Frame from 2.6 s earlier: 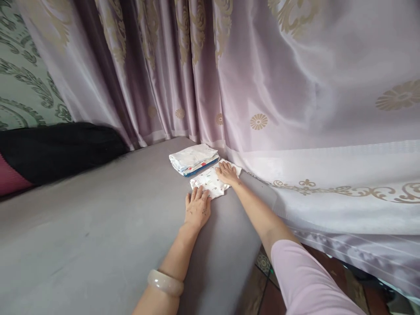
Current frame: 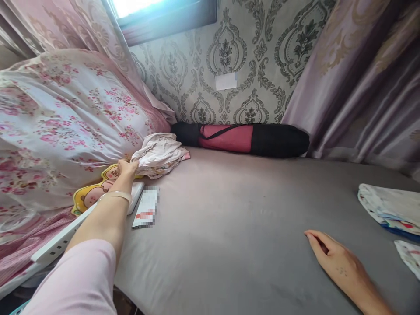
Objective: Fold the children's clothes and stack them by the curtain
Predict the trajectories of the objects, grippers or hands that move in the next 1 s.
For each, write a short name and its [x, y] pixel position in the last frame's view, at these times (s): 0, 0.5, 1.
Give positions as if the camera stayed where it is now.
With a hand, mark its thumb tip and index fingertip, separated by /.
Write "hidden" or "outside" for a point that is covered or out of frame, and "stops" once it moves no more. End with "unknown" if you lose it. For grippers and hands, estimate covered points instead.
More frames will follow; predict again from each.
small pale pink-white child's garment: [155, 153] [166, 147] [183, 145]
left hand: [141, 161]/[134, 159] [156, 135]/[157, 136] [169, 130]/[172, 130]

